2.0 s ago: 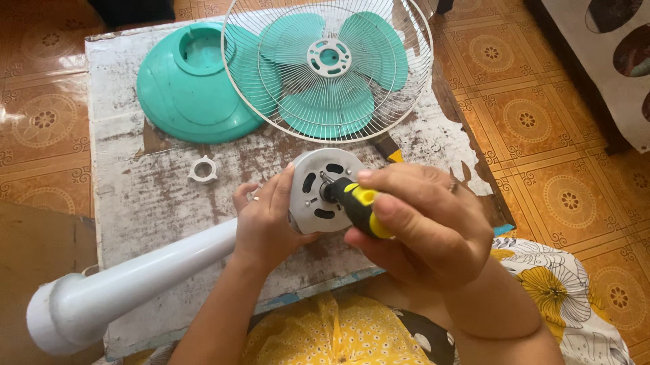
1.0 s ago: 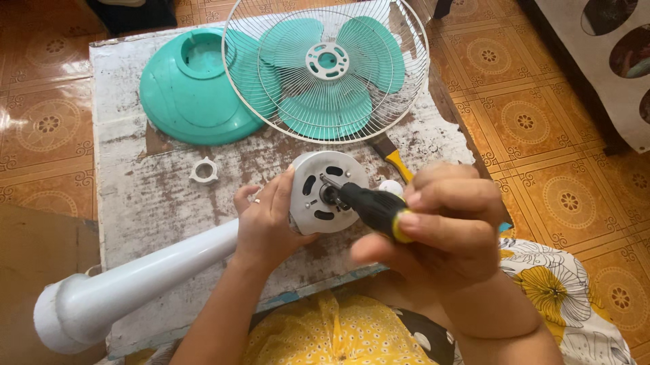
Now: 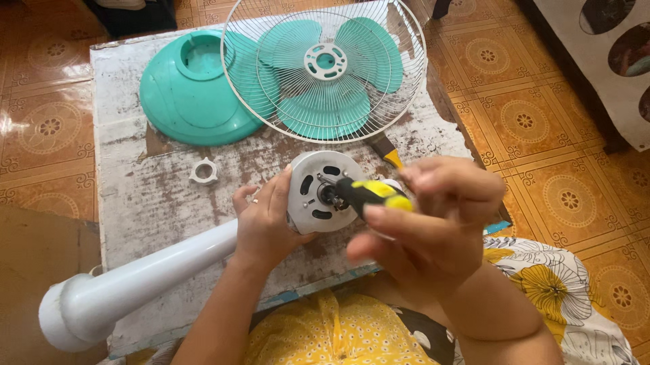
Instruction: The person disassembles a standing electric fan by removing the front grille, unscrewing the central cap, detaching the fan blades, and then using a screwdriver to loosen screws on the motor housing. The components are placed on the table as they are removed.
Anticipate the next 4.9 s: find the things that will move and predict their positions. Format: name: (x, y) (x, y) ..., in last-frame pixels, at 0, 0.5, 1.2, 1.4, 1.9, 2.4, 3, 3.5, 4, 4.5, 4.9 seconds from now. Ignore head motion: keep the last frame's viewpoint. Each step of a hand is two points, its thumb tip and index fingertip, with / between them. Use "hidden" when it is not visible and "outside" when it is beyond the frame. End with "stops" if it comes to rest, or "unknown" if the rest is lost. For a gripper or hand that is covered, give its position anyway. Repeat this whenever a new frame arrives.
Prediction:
black and yellow screwdriver: (364, 195) (361, 206) (352, 200) (354, 198) (361, 187) (361, 196) (372, 206) (375, 206) (375, 213) stops
right hand: (353, 238)/(381, 210) (359, 257)/(390, 217) (367, 231)/(379, 207) (377, 235)/(380, 208) (389, 227)/(395, 201) (377, 244)/(388, 203) (368, 239)/(393, 216) (382, 246)/(403, 222) (375, 252)/(400, 229) (381, 255)/(419, 232) (390, 268)/(425, 237)

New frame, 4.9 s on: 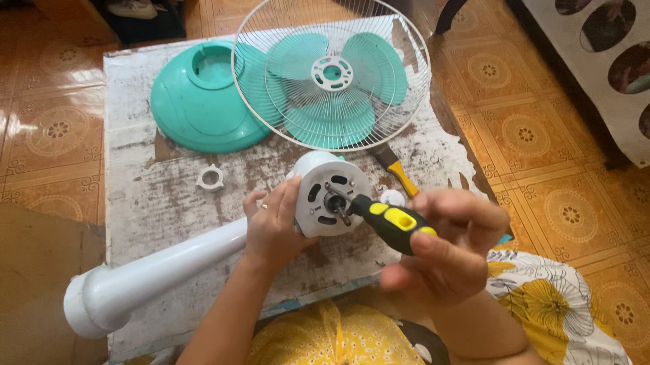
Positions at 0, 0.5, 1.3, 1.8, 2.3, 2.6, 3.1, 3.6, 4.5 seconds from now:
right hand: (395, 271)/(428, 242) (416, 266)/(436, 245) (403, 270)/(432, 248) (419, 274)/(442, 248) (415, 265)/(448, 248) (386, 265)/(428, 248) (373, 274)/(425, 259) (395, 282)/(433, 252) (410, 264)/(441, 243)

